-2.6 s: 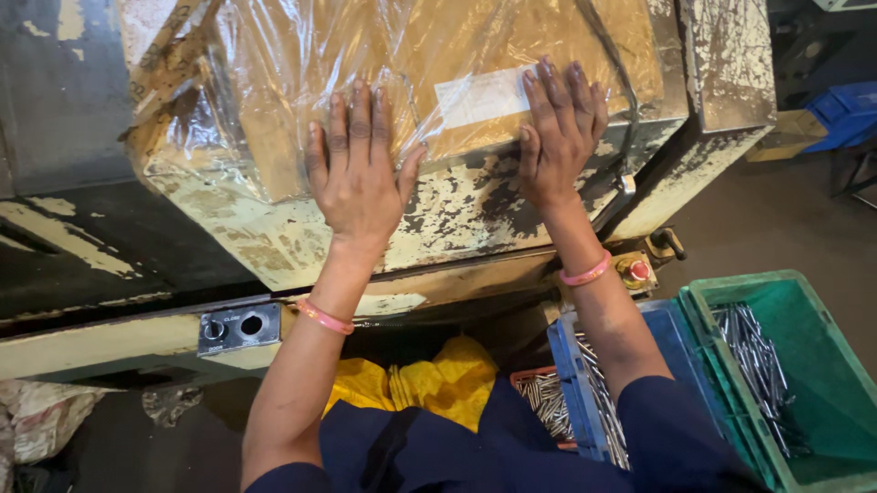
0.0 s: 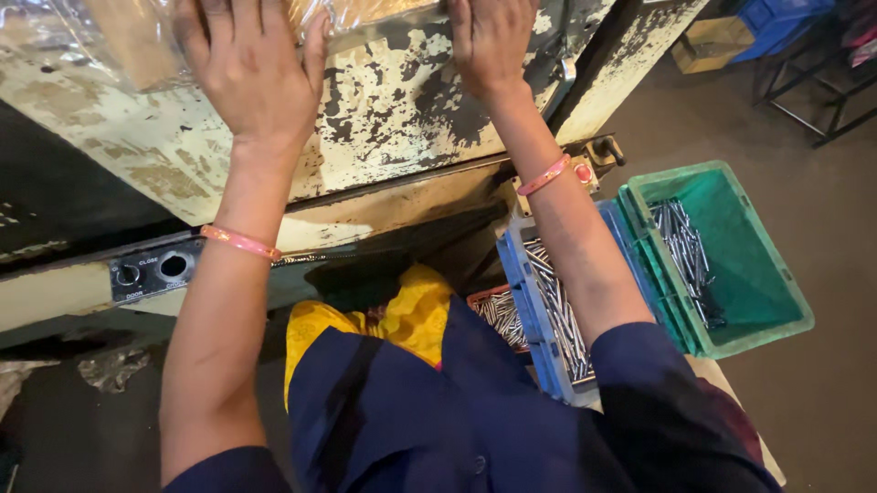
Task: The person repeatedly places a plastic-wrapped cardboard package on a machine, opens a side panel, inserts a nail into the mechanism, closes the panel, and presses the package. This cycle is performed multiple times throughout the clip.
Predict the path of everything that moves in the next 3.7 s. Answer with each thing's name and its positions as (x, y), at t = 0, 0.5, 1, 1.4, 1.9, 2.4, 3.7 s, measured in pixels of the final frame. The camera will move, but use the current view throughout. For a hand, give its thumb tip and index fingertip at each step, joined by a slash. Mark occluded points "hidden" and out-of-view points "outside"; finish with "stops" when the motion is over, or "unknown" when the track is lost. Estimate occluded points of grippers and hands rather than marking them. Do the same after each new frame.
left hand: (313, 24)/outside (329, 27)/outside (286, 187)/(322, 167) (288, 265)/(290, 251) (271, 276)/(272, 269) (310, 268)/(306, 266) (304, 278)/(298, 283)

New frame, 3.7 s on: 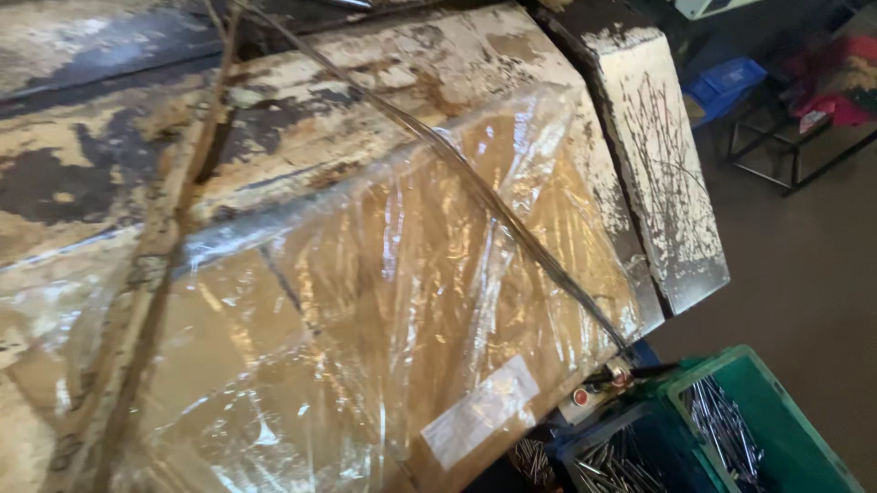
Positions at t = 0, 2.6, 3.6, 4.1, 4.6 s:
sliding machine door with plastic-wrapped cardboard cover: (343, 342) (387, 375) (349, 405) (191, 416) (80, 429)
slim steel pin: hidden hidden (594, 439) (554, 400) (382, 310)
left hand: (340, 478)/(333, 481) (589, 335)/(563, 305) (462, 399)/(455, 402) (300, 483)/(310, 485) (321, 482)/(329, 474)
right hand: (504, 453)/(501, 447) outside (593, 445)/(590, 432) (559, 402)/(555, 393) (393, 310)/(382, 301)

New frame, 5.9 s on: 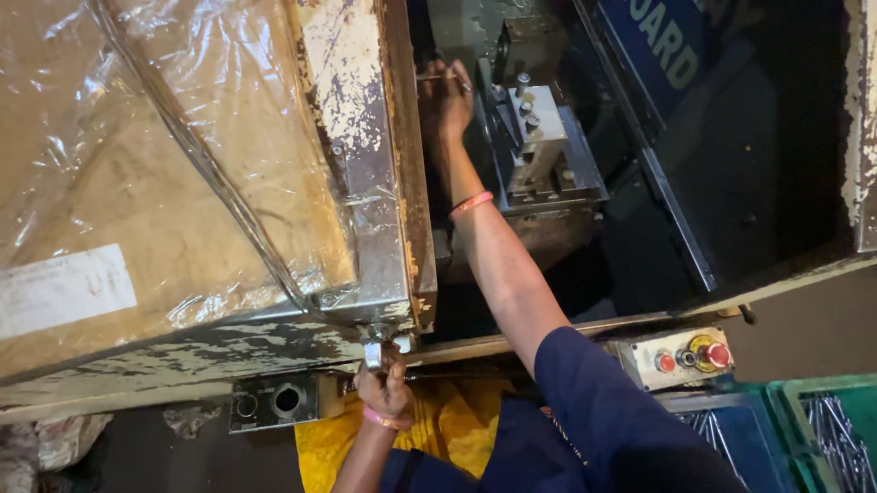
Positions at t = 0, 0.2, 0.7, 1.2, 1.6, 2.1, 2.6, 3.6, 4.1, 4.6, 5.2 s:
sliding machine door with plastic-wrapped cardboard cover: (158, 205) (166, 204) (169, 197) (164, 197) (125, 222) (152, 228) (152, 228) (152, 228) (152, 228) (156, 201) (189, 197)
slim steel pin: (460, 79) (475, 77) (442, 80) (439, 74) (437, 73) hidden hidden hidden (421, 71) stops
slim steel pin: (430, 78) (439, 75) (442, 98) (445, 119) (436, 123) hidden hidden hidden (442, 155) (487, 233) (521, 264)
left hand: (394, 363)/(395, 360) (391, 366)/(393, 365) (387, 369)/(388, 368) (389, 370)/(389, 369) (402, 362)/(401, 360) (316, 394)/(303, 381) (248, 438)/(240, 419) (254, 404)/(243, 415) (313, 374)/(297, 372) (375, 362)/(376, 331) (366, 339)/(357, 306)
right hand: (453, 41)/(464, 24) (479, 39)/(486, 29) (442, 56)/(436, 46) (433, 46)/(422, 46) (419, 54)/(399, 44) (416, 57)/(406, 57) (417, 59)/(411, 72) (406, 49)/(403, 73) (454, 81)/(418, 118) (490, 221)/(454, 190) (523, 258)/(499, 202)

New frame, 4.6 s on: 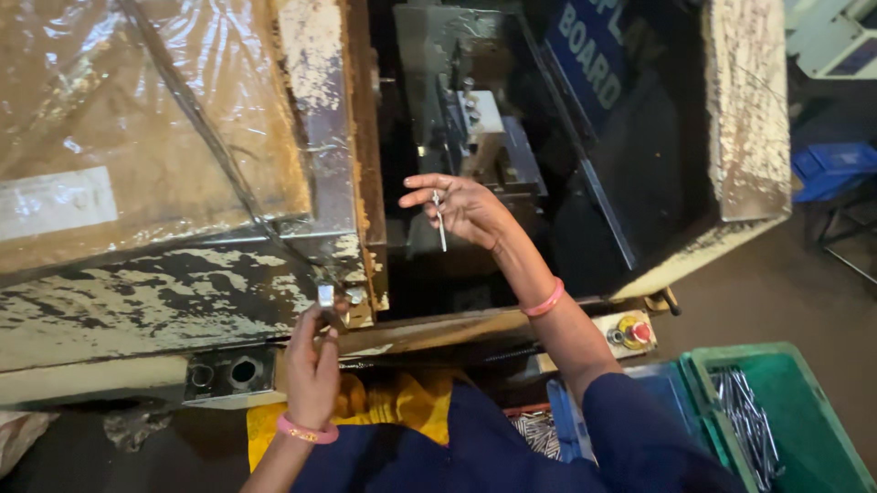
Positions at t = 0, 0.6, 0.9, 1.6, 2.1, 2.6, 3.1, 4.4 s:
sliding machine door with plastic-wrapped cardboard cover: (137, 164) (166, 168) (211, 193) (363, 215) (432, 203) (479, 211) (469, 210) (437, 158)
slim steel pin: (440, 222) (467, 245) (515, 270) (617, 343) (660, 358) (688, 370) hidden hidden
left hand: (332, 331)/(334, 302) (326, 315)/(318, 283) (334, 314)/(306, 279) (440, 343)/(414, 285) (544, 336)/(527, 276) (617, 329)/(608, 267) (612, 323)/(617, 264) (423, 212)/(373, 156)
right hand: (442, 211)/(411, 183) (468, 237)/(449, 190) (519, 261)/(523, 221) (625, 325)/(603, 308) (672, 342)/(658, 323) (701, 362)/(693, 341) (759, 390)/(756, 380) (626, 266)/(641, 231)

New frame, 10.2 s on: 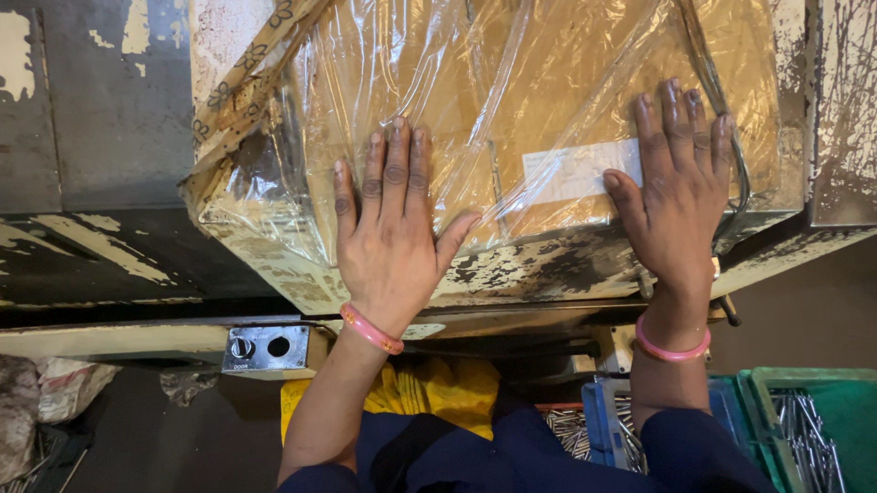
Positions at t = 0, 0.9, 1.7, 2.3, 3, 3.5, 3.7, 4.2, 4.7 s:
sliding machine door with plastic-wrapped cardboard cover: (489, 148) (489, 148) (489, 148) (489, 148) (489, 148) (489, 148) (476, 173) (456, 174) (388, 189)
slim steel pin: hidden hidden hidden hidden hidden hidden hidden (667, 418) (663, 298)
left hand: (478, 209)/(414, 131) (475, 208)/(411, 128) (478, 211)/(414, 133) (473, 201)/(414, 128) (530, 243)/(478, 182) (687, 300)/(676, 260) (726, 281)/(714, 263) (727, 277)/(715, 280) (544, 284)/(547, 286)
right hand: (609, 168)/(643, 96) (609, 166)/(637, 96) (609, 168)/(625, 103) (612, 163)/(622, 105) (634, 253)/(652, 219) (644, 444)/(645, 401) (636, 432)/(634, 413) (660, 413)/(660, 406) (665, 309)/(644, 285)

